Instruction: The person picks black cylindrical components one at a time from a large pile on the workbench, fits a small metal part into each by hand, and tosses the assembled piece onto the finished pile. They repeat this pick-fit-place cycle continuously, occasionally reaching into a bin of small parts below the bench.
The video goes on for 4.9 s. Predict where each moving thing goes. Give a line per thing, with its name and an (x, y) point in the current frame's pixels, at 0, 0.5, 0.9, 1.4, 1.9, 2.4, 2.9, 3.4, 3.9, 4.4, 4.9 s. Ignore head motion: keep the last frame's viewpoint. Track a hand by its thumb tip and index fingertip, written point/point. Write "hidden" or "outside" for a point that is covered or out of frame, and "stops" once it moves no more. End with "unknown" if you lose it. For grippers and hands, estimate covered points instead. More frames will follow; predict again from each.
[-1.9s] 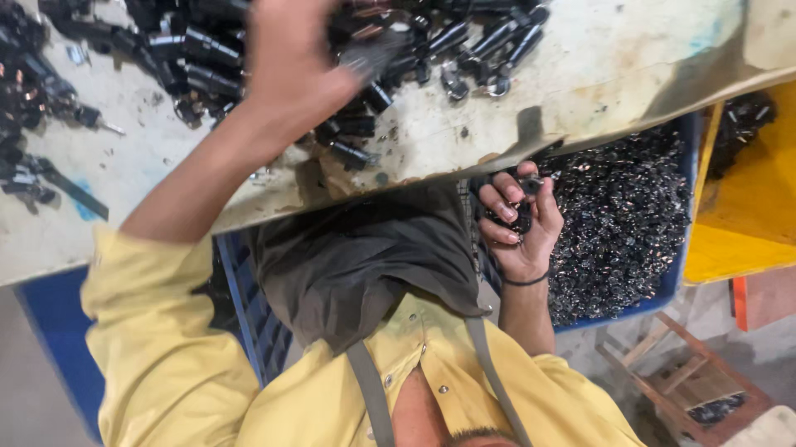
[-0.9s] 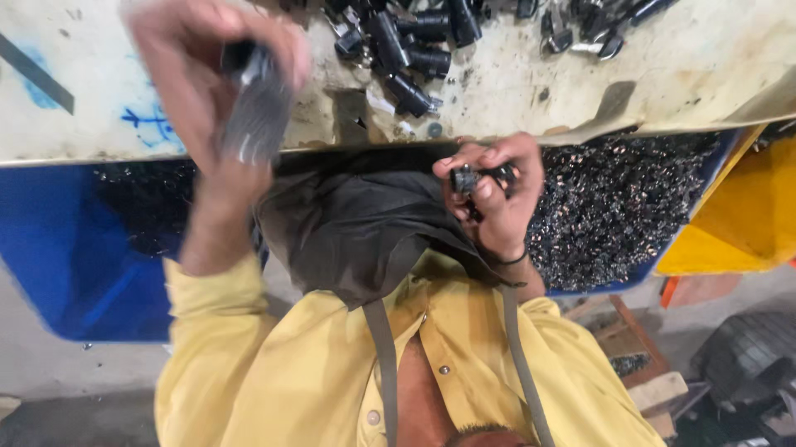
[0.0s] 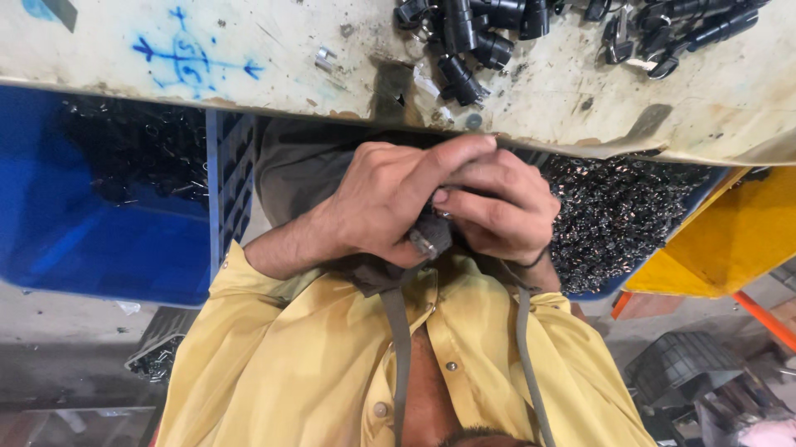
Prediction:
handful of small black and metal contact parts: (528, 170) (532, 159) (519, 188) (511, 176) hidden hidden hidden (612, 171) (545, 198) (516, 161) (520, 165)
black cylindrical lock barrel: hidden hidden hidden (382, 133) (454, 198) (438, 210) (423, 221) hidden hidden hidden hidden
black cylindrical lock barrel: hidden hidden hidden hidden hidden hidden hidden hidden hidden (474, 144) (480, 159)
left hand: (424, 237)/(469, 142) (232, 171)/(203, 96) (429, 30)/outside (438, 154)/(432, 119) (466, 219)/(508, 135) (427, 219)/(490, 132) (416, 236)/(467, 151) (237, 192)/(211, 111) outside (473, 158)/(506, 139) (441, 182)/(463, 156)
right hand: (446, 195)/(447, 195) (556, 143)/(548, 88) (558, 171)/(516, 130) (533, 174)/(519, 145) (470, 206)/(478, 195) (452, 219)/(455, 199) (433, 227)/(440, 214) (637, 145)/(618, 126) (577, 162)/(556, 153) (501, 165)/(499, 121) (506, 161)/(499, 143)

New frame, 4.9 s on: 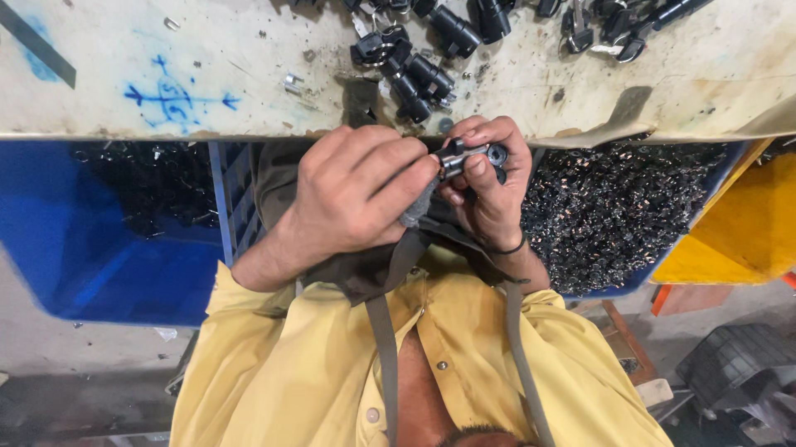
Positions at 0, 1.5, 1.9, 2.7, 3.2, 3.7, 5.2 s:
handful of small black and metal contact parts: (494, 161) (495, 143) (490, 148) (476, 159) (464, 179) (466, 154) (450, 186)
black cylindrical lock barrel: (450, 159) (448, 155) (443, 160) (441, 155) (430, 176) (435, 183) (317, 172)
left hand: (413, 185)/(427, 158) (404, 191)/(422, 160) (411, 180)/(424, 165) (406, 159)/(408, 152) (414, 179)/(401, 172) (406, 182)/(412, 171) (260, 138)/(252, 108)
right hand: (478, 158)/(473, 141) (478, 131)/(476, 130) (467, 133)/(468, 134) (443, 166)/(448, 144) (419, 207)/(418, 164) (423, 196)/(423, 159) (402, 181)/(403, 154)

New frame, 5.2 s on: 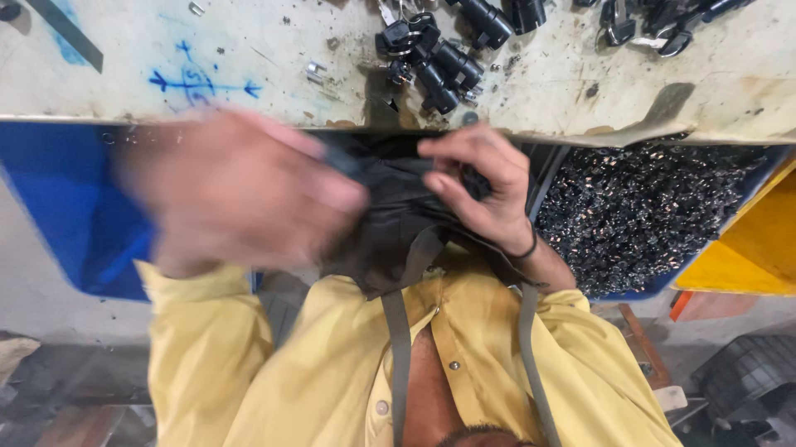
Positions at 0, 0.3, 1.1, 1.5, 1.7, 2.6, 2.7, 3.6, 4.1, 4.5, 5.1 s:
handful of small black and metal contact parts: (474, 181) (481, 178) (499, 167) (508, 162) (508, 150) (524, 144) (519, 178) (519, 154) (520, 143) (502, 128) hidden
black cylindrical lock barrel: hidden hidden hidden hidden hidden (419, 131) (432, 145) hidden hidden hidden hidden
black cylindrical lock barrel: hidden hidden hidden hidden hidden hidden hidden hidden hidden outside (421, 133)
left hand: (284, 126)/(278, 95) outside (369, 75)/outside (446, 51)/outside (441, 2)/outside (434, 144)/(433, 20) (432, 175)/(447, 57) (298, 177)/(289, 119) outside outside (441, 149)/(457, 70)
right hand: (424, 175)/(426, 146) (393, 82)/(381, 37) (429, 91)/(418, 56) (527, 117)/(502, 120) (540, 115)/(512, 104) (520, 131)/(518, 113) (479, 141)/(494, 140) (537, 81)/(527, 60) (563, 93)/(517, 105) (535, 75)/(510, 68) (434, 139)/(444, 129)

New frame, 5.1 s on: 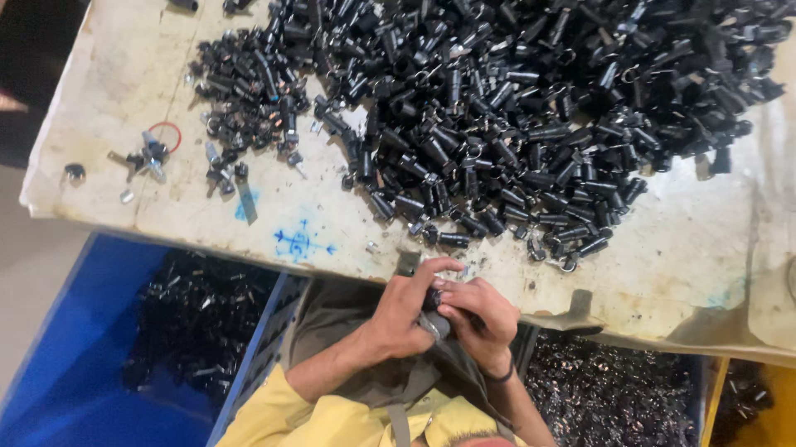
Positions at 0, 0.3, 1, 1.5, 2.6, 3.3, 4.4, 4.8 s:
handful of small black and metal contact parts: hidden hidden (460, 313) (478, 334) (481, 311) (491, 342) (482, 313) (487, 307)
black cylindrical lock barrel: (433, 298) (439, 317) hidden hidden hidden hidden hidden hidden
black cylindrical lock barrel: hidden hidden hidden hidden (355, 217) (355, 217) (375, 203) (432, 296)
left hand: (444, 310)/(456, 264) (439, 332)/(469, 272) (347, 211)/(327, 151) (366, 191)/(387, 164) (452, 308)/(455, 287) (445, 331)/(475, 269) (365, 217)/(378, 193) (443, 314)/(449, 292)
right hand: (439, 305)/(447, 297) (447, 322)/(449, 311) (471, 279)/(447, 269) (489, 308)/(473, 297) (482, 302)/(486, 290) (460, 312)/(467, 308) (498, 298)/(483, 274) (491, 309)/(500, 299)

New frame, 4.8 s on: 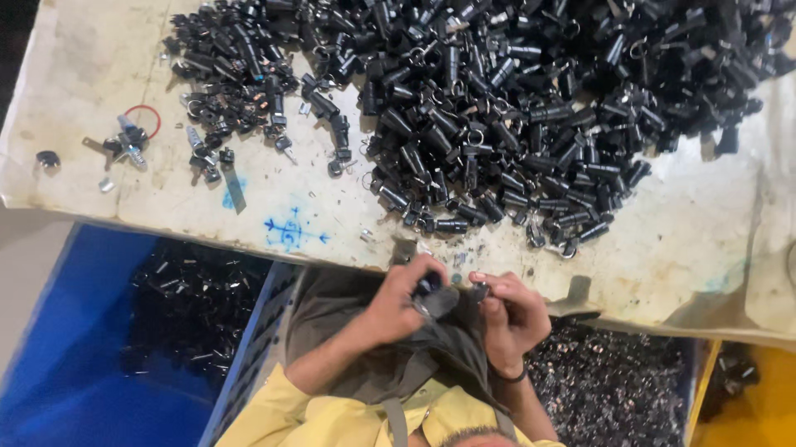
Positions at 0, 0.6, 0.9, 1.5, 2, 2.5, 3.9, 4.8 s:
handful of small black and metal contact parts: (485, 296) (487, 301) (488, 303) (490, 300) hidden hidden (496, 318) hidden
black cylindrical lock barrel: (428, 284) (406, 297) hidden hidden hidden hidden hidden hidden
black cylindrical lock barrel: hidden hidden hidden (379, 211) (428, 309) hidden hidden hidden
left hand: (439, 302)/(445, 280) (390, 322)/(412, 267) (306, 257)/(301, 221) (408, 228)/(399, 204) (428, 325)/(458, 262) (401, 336)/(438, 274) (432, 302)/(432, 273) (419, 293)/(420, 263)
right hand: (488, 298)/(498, 288) (433, 312)/(424, 302) (492, 262)/(477, 254) (509, 283)/(494, 260) (444, 310)/(432, 295) (425, 329)/(411, 316) (475, 304)/(484, 289) (503, 282)/(505, 267)

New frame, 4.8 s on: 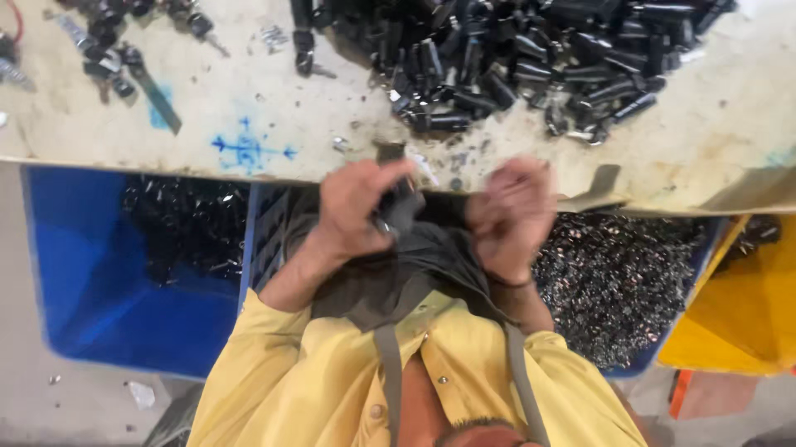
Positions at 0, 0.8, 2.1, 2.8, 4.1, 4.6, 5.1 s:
black cylindrical lock barrel: (398, 195) (406, 228) hidden hidden hidden hidden hidden
black cylindrical lock barrel: hidden hidden hidden hidden (440, 143) (431, 161) (453, 186)
left hand: (411, 199)/(408, 167) (430, 232)/(421, 193) (302, 30)/outside (435, 232)/(433, 191) (462, 161)/(470, 133) (442, 190)/(456, 159) (460, 207)/(476, 184)
right hand: (512, 180)/(515, 161) (477, 213)/(477, 206) (494, 195)/(455, 195) (462, 232)/(478, 216) unknown

